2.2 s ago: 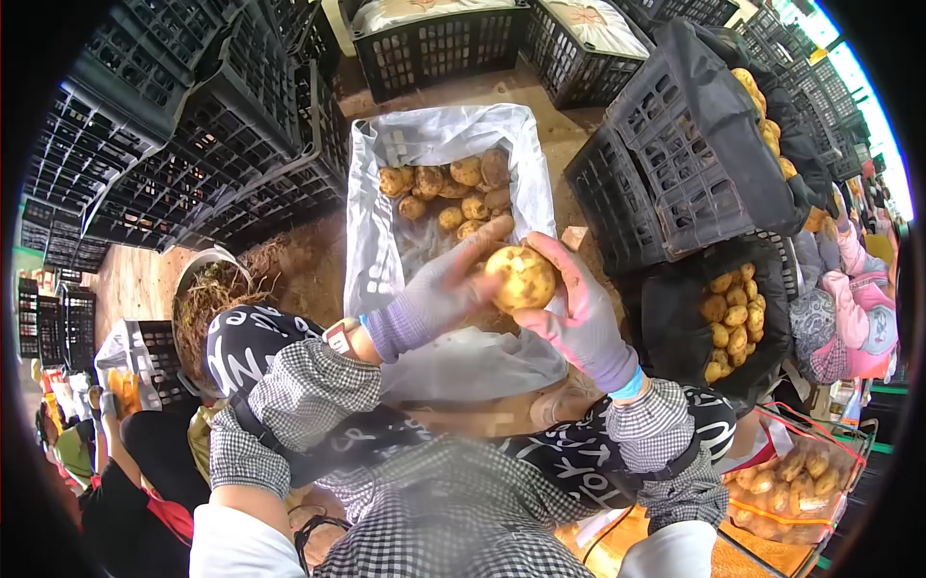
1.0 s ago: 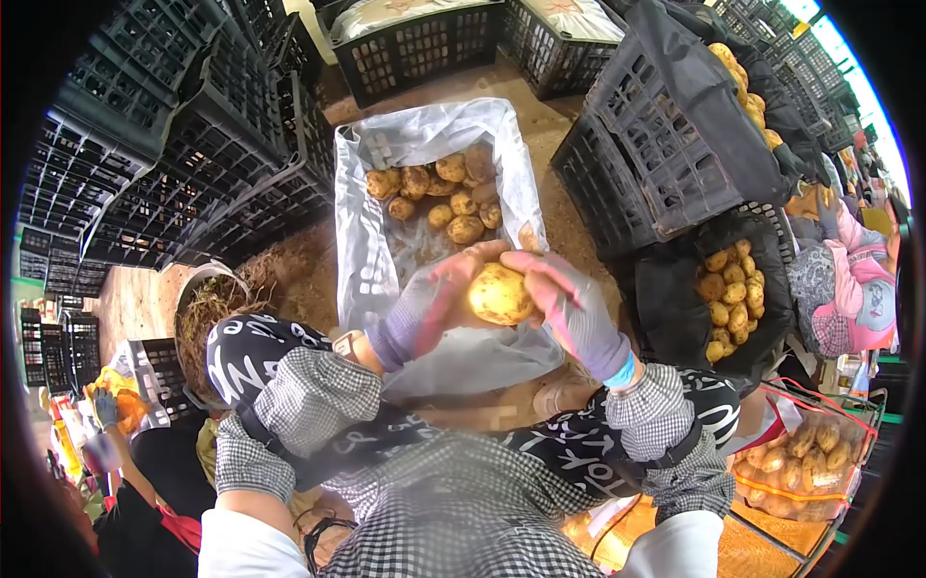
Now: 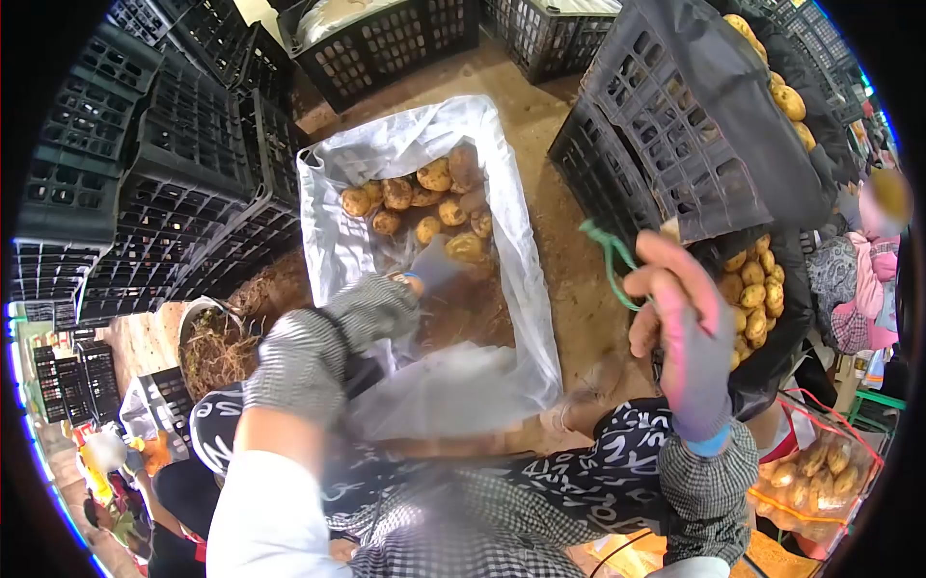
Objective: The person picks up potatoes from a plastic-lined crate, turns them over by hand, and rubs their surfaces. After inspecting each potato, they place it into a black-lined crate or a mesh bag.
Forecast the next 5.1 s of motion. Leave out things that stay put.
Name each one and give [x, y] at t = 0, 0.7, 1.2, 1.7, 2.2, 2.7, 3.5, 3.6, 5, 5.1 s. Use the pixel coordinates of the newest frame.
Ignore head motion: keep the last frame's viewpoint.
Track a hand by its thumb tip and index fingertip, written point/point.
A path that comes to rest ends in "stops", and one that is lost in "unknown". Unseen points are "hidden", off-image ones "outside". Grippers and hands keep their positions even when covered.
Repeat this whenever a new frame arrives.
large oval potato with dirt patches: [466, 247] [472, 327] [482, 335] [483, 327] [481, 321] [467, 307] [467, 326] [468, 322] [469, 337] [473, 338]
small wooden scraper with green cord: [658, 260] [504, 352] [514, 330] [511, 325] [527, 314] [541, 303] [532, 315] [518, 320] [509, 300] [509, 302]
left hand: [474, 272]/[460, 248] [481, 382]/[452, 306] [491, 388]/[478, 307] [476, 374]/[470, 299] [479, 373]/[467, 300] [456, 352]/[451, 287] [408, 340]/[460, 288] [407, 338]/[456, 284] [409, 342]/[450, 292] [439, 358]/[470, 311]
right hand: [671, 280]/[650, 247] [504, 369]/[498, 320] [513, 355]/[508, 309] [514, 342]/[509, 301] [490, 358]/[482, 312] [526, 316]/[534, 265] [520, 337]/[526, 267] [515, 337]/[521, 270] [470, 369]/[479, 297] [473, 366]/[491, 292]

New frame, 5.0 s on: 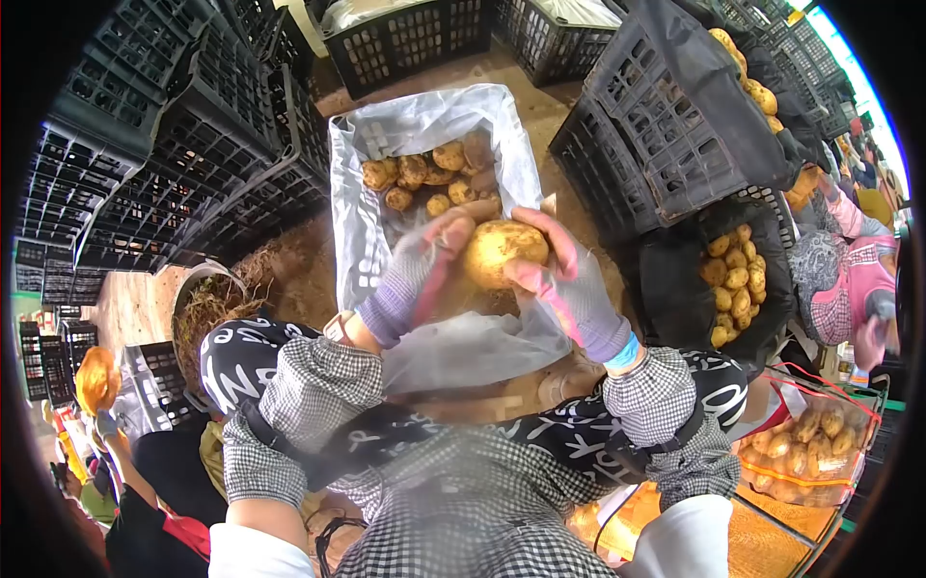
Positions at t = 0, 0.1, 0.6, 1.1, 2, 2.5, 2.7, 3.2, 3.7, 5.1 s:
large oval potato with dirt patches: [505, 254] [508, 257] [504, 255] [494, 259] [525, 249] [531, 270] [533, 265] [543, 274] [544, 279] [533, 284]
small wooden scraper with green cord: [547, 210] [547, 210] hidden hidden [567, 202] [558, 216] [565, 215] [581, 234] [582, 239] [557, 245]
left hand: [475, 222]/[496, 206] [495, 245]/[508, 229] [470, 235]/[503, 234] [472, 240]/[492, 234] [510, 282]/[505, 214] [504, 275]/[516, 246] [494, 258]/[507, 226] [509, 295]/[505, 271] [501, 280]/[504, 260] [543, 333]/[542, 246]
right hand: [517, 262]/[517, 216] [516, 267]/[532, 204] [513, 285]/[498, 248] [516, 275]/[513, 224] [539, 292]/[544, 203] [523, 316]/[535, 227] [521, 313]/[538, 224] [526, 300]/[554, 235] [524, 314]/[551, 246] [537, 299]/[548, 242]

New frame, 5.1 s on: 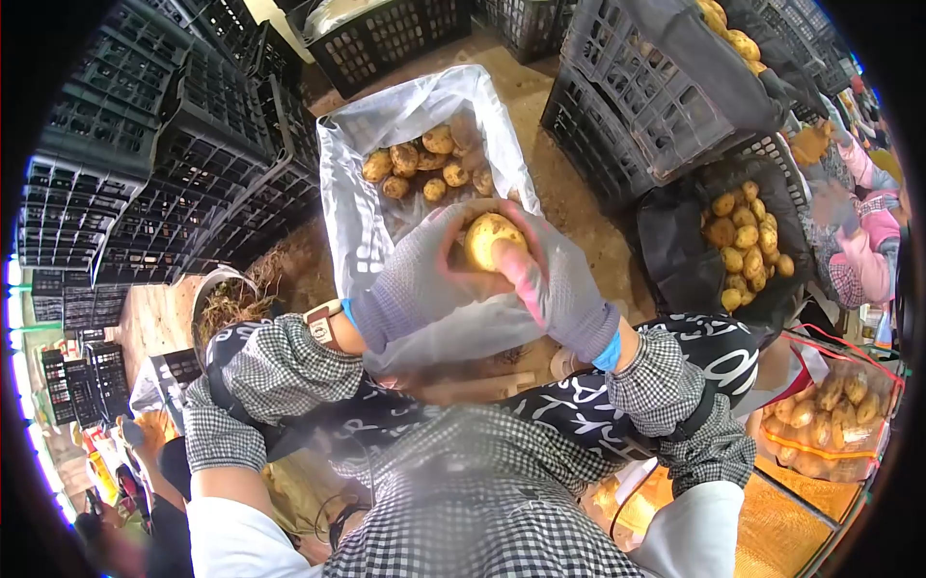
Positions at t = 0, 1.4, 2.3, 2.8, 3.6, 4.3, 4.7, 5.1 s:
large oval potato with dirt patches: [495, 243] [485, 223] [471, 228] [491, 235] outside hidden hidden hidden
round muddy potato: hidden hidden hidden hidden [479, 215] [489, 214] [502, 196] [495, 237]
small round yellow potato: [434, 189] [434, 189] [434, 189] [434, 189] [434, 189] [441, 208] [447, 226] [459, 262]
small wooden scraper with green cord: [514, 201] [536, 176] [516, 188] [505, 195] [715, 97] [627, 131] [570, 156] [512, 188]
left hand: [510, 290]/[503, 205] [494, 256]/[478, 172] [502, 268]/[461, 169] [504, 290]/[474, 188] [435, 214]/[418, 200] [485, 224]/[484, 201] [495, 236]/[497, 169] [505, 278]/[482, 191]
right hand: [496, 255]/[509, 201] [485, 267]/[504, 186] [501, 232]/[499, 197] [495, 225]/[487, 215] [757, 89]/[712, 66] [634, 134]/[620, 134] [531, 204]/[557, 150] [521, 203]/[506, 190]

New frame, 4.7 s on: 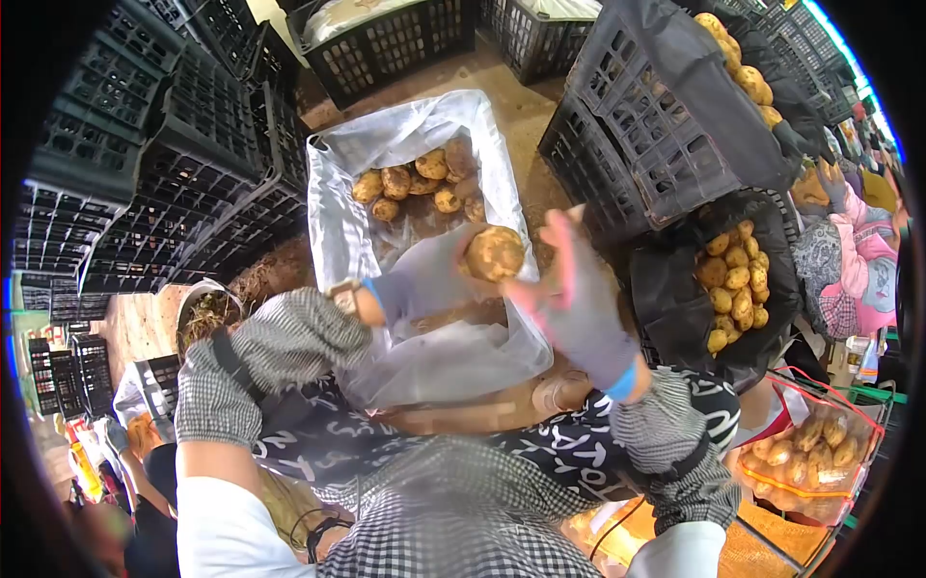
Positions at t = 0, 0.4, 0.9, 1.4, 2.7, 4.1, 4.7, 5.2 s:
round muddy potato: [495, 253] [486, 314] [456, 291] [451, 278] [462, 286] [471, 283] [467, 288] [457, 268]
small round yellow potato: [427, 286] [437, 361] [412, 330] [406, 310] [430, 345] [437, 358] [429, 361] [407, 336]
small wooden scraper with green cord: [570, 221] [507, 256] [487, 269] hidden hidden hidden [498, 270] [487, 298]
left hand: [484, 292]/[492, 218] [493, 350]/[475, 259] [467, 320]/[457, 242] [470, 317]/[446, 242] [432, 265]/[482, 296] [411, 289]/[473, 260] [414, 285]/[473, 274] [396, 264]/[450, 262]
right hand: [525, 269]/[558, 212] [515, 277]/[500, 254] [481, 304]/[476, 251] [480, 306]/[472, 265] [487, 302]/[468, 259] [495, 316]/[485, 284] [505, 299]/[500, 255] [495, 332]/[465, 294]

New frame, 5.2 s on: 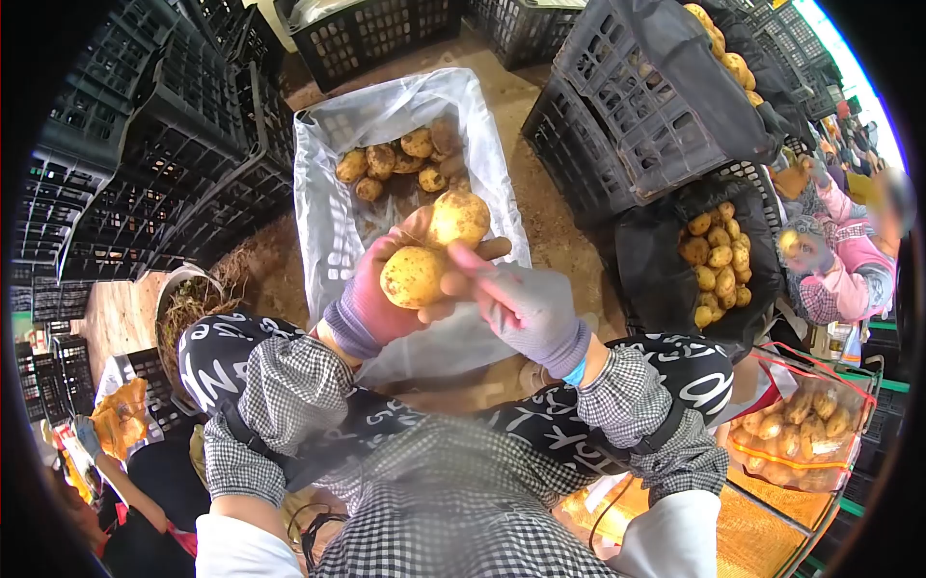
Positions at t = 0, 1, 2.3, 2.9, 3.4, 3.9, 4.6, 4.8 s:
round muddy potato: [459, 220] [484, 244] hidden hidden hidden hidden hidden hidden
large oblong yellow potato: [352, 165] [352, 165] [352, 165] [352, 165] [387, 174] [476, 202] [468, 292] [472, 261]
small wooden scraper with green cord: [489, 250] hidden hidden [664, 213] [581, 178] [520, 237] [517, 229] [516, 226]
left hand: [393, 220]/[448, 218] [471, 262]/[468, 217] [522, 202]/[531, 171] [384, 245]/[381, 232] [367, 162]/[348, 151] [480, 234]/[478, 176] [467, 272]/[461, 237] [482, 291]/[474, 225]
right hand: [495, 288]/[468, 243] [499, 282]/[459, 221] unknown

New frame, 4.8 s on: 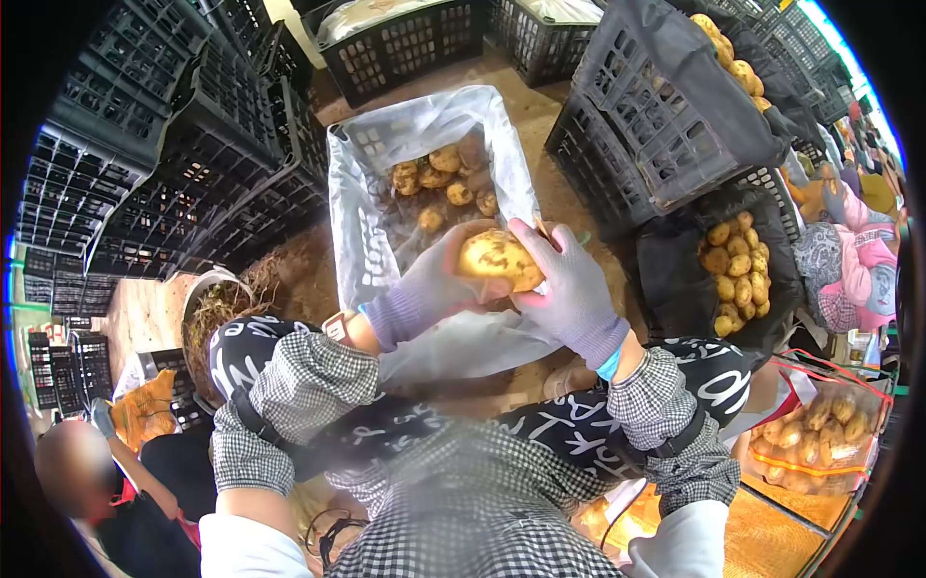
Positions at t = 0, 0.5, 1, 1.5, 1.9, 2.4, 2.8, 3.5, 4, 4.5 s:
large oblong yellow potato: [501, 260] [502, 251] [509, 259] [522, 250] [775, 21] [752, 40] hidden hidden hidden hidden
oblong potato with mud spots: [407, 178] [407, 178] [407, 178] [407, 178] [407, 178] [456, 177] [526, 236] [499, 256] [482, 236] [482, 248]
small wooden scraper with green cord: [541, 230] [549, 217] [555, 222] [562, 210] [740, 117] [621, 180] [557, 200] hidden hidden hidden
left hand: [509, 289]/[501, 230] [500, 268]/[492, 200] [476, 251]/[500, 205] [469, 229]/[499, 206] [429, 219]/[416, 209] [462, 195]/[449, 170] [502, 242]/[510, 195] [484, 274]/[479, 217] [478, 257]/[492, 212] [463, 235]/[478, 197]
right hand: [513, 290]/[519, 223] [517, 292]/[526, 213] [527, 291]/[525, 230] [523, 287]/[536, 216] [758, 104]/[758, 85] [615, 183]/[602, 170] [540, 261]/[526, 206] [533, 236]/[507, 243] [514, 254]/[500, 220] [508, 247]/[496, 222]

